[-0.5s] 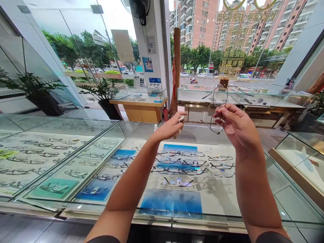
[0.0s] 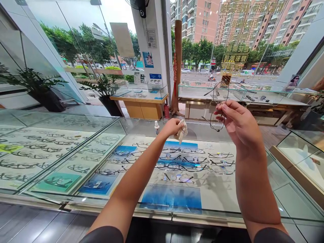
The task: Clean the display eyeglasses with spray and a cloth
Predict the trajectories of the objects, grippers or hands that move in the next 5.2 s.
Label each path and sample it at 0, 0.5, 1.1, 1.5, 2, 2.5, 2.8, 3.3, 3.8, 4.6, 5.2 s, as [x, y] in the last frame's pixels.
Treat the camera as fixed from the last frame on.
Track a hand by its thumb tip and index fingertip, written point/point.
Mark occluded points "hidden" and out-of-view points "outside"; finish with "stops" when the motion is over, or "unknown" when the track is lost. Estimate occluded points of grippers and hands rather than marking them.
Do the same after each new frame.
thin metal-framed eyeglasses: [219, 107] [219, 106] [215, 107] [207, 111] [205, 111] [194, 120] [192, 121] [202, 112] [208, 109] stops
beige cleaning cloth: [182, 131] [181, 143] stops
small white spray bottle: [157, 128] [157, 129] [164, 114] [171, 117] [177, 115] [177, 113] [176, 114] [174, 112] [173, 111] [160, 127] [160, 128]
left hand: [184, 125]/[181, 128] [161, 125]/[154, 120] [164, 99]/[168, 108] [187, 122]/[183, 111] [185, 105]/[190, 119] [183, 104]/[181, 124] [183, 104]/[182, 123] [200, 117]/[186, 133] [176, 115]/[176, 113] [166, 132]/[161, 128] [182, 133]/[179, 132]
right hand: [219, 106]/[222, 110] [219, 105]/[221, 110] [214, 107]/[217, 110] [207, 110]/[211, 114] [205, 110]/[208, 116] [192, 116]/[196, 121] [189, 119]/[194, 124] [199, 110]/[203, 114] [207, 107]/[210, 112] stops

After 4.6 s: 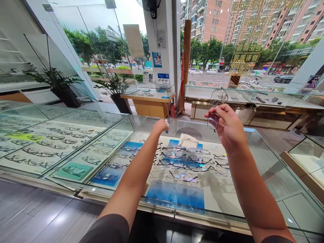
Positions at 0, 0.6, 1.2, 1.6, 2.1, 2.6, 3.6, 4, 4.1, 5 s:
thin metal-framed eyeglasses: [217, 108] [219, 108] [220, 108] [219, 107] [210, 113] [207, 114] [199, 119] stops
beige cleaning cloth: [188, 142] [185, 141] [188, 138] [182, 121] [196, 135] [194, 128] [190, 111] [200, 107] hidden [199, 104]
left hand: [171, 131]/[167, 126] [188, 132]/[184, 131] [184, 134]/[183, 133] [185, 113]/[184, 118] [197, 104]/[192, 118] unknown
right hand: [215, 107]/[218, 112] [216, 106]/[220, 111] [218, 106]/[221, 111] [217, 106]/[220, 111] [210, 109]/[211, 115] [207, 110]/[209, 117] [197, 116]/[200, 121] stops

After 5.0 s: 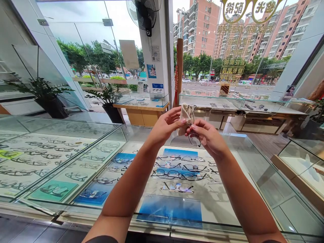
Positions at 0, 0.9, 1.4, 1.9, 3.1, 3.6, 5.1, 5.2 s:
thin metal-framed eyeglasses: [192, 126] [191, 128] [191, 129] [191, 128] [191, 134] [192, 131] stops
beige cleaning cloth: [185, 119] [182, 121] [183, 125] [191, 120] [184, 131] [187, 127] [186, 123] [185, 124]
left hand: [187, 120]/[189, 108] [187, 119]/[186, 116] [191, 125]/[187, 121] [194, 124]/[189, 119] [195, 127]/[194, 126] [194, 126]/[192, 126] [193, 122]/[194, 121] [193, 122]/[194, 122]
right hand: [192, 125]/[194, 130] [189, 128]/[192, 132] [189, 127]/[191, 131] [190, 127]/[189, 130] [191, 134]/[192, 137] [191, 132]/[193, 136] [190, 130]/[191, 134] [191, 130]/[189, 135]

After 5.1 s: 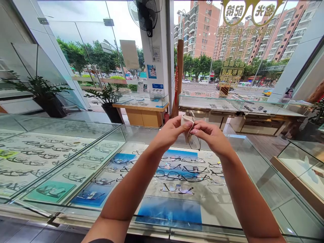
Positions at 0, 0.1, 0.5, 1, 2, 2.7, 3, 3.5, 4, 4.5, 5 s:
thin metal-framed eyeglasses: [192, 130] [192, 130] [194, 132] [195, 131] [191, 134] [202, 119] [200, 120] [199, 116] [204, 115] [199, 115] [202, 114]
beige cleaning cloth: [187, 124] [187, 125] [187, 129] [187, 124] [186, 129] [194, 133] [196, 133] [197, 131] [197, 128] [191, 128] [197, 127]
left hand: [194, 123]/[195, 122] [194, 123]/[195, 123] [197, 127]/[196, 127] [195, 124]/[197, 118] [191, 115]/[196, 125] [197, 129]/[204, 124] [199, 128]/[207, 125] [204, 133]/[207, 125] [200, 126]/[207, 119] [199, 126]/[202, 121] [204, 130]/[207, 121]
right hand: [192, 131]/[192, 135] [192, 130]/[190, 136] [193, 133]/[193, 139] [194, 130]/[195, 136] [189, 133]/[190, 140] [205, 120]/[201, 124] [203, 120]/[198, 123] [203, 118]/[200, 121] [204, 119]/[201, 119] [199, 121]/[197, 122] [203, 118]/[201, 119]

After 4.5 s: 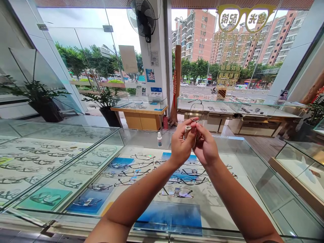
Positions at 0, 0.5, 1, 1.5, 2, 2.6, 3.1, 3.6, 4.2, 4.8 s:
thin metal-framed eyeglasses: [196, 118] [199, 118] [202, 118] [201, 119] [198, 118] [205, 121] [200, 131] [200, 131] [194, 119] [192, 117]
beige cleaning cloth: [189, 131] [195, 130] [198, 132] [196, 134] [193, 133] [174, 131] [179, 132] [179, 131] [165, 123] [166, 123]
left hand: [197, 129]/[199, 125] [202, 133]/[204, 124] [201, 136]/[208, 125] [195, 129]/[205, 126] [192, 126]/[201, 124] [178, 114]/[174, 124] [198, 140]/[187, 114] [197, 134]/[189, 117] [183, 119]/[169, 109] [183, 119]/[170, 111]
right hand: [196, 124]/[195, 125] [201, 122]/[198, 122] [203, 122]/[201, 123] [199, 124]/[198, 125] [200, 123]/[199, 123] [208, 120]/[207, 127] [202, 131]/[203, 139] [202, 130]/[202, 139] [201, 127]/[209, 117] [201, 123]/[205, 115]

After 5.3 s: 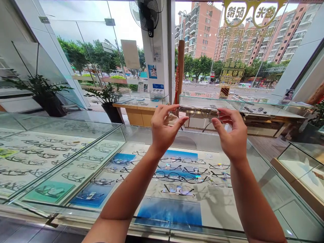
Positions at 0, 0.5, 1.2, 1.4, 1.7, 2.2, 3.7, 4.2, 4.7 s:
right hand: [213, 119]/[217, 111] [213, 119]/[217, 110] [213, 119]/[217, 111] [213, 119]/[216, 109] [213, 118]/[216, 109] [213, 118]/[218, 109] [211, 120]/[217, 111] [215, 118]/[219, 107] [206, 123]/[210, 113]

